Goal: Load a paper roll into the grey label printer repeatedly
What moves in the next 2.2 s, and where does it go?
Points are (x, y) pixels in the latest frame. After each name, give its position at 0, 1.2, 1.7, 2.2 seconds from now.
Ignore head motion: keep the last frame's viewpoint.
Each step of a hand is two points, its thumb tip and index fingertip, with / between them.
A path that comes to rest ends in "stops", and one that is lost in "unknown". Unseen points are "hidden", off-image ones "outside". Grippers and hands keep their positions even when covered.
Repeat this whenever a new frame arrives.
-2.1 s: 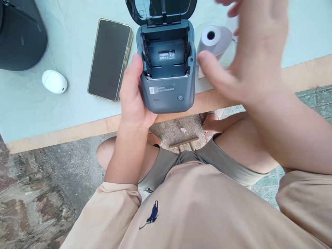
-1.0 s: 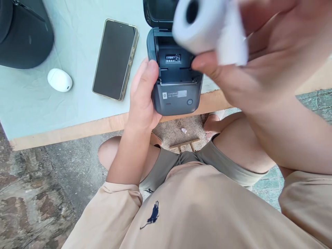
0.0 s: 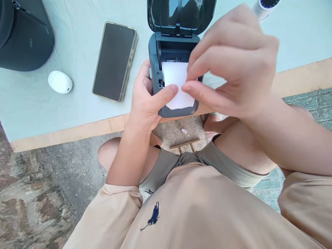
white paper roll: (176, 77) (182, 80) (182, 99) (179, 103)
left hand: (177, 87)/(167, 62) (179, 99)/(171, 59) (180, 97)/(166, 58) (160, 77)/(167, 53)

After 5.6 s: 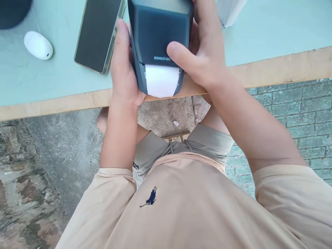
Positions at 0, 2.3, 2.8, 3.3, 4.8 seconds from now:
grey label printer: (161, 45) (154, 45) (153, 42) (152, 41) (152, 49)
white paper roll: (162, 80) (269, 23) (295, 15) hidden (249, 6)
white paper roll: (231, 11) (231, 11) (231, 11) (231, 11) (157, 19)
left hand: (90, 5)/(146, 3) (113, 13)/(152, 12) (112, 15)/(154, 9) (114, 17)/(153, 7) (124, 30)/(147, 16)

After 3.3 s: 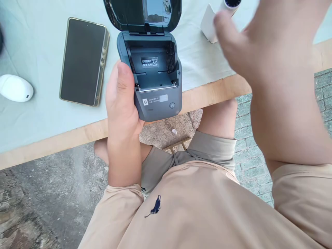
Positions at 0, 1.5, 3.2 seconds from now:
white paper roll: (219, 17) (152, 52) (160, 108)
left hand: (109, 61)/(148, 43) (120, 69)/(142, 51) (148, 78)/(136, 60)
right hand: (225, 15)/outside (160, 57)/(158, 52) (222, 106)/(215, 89)

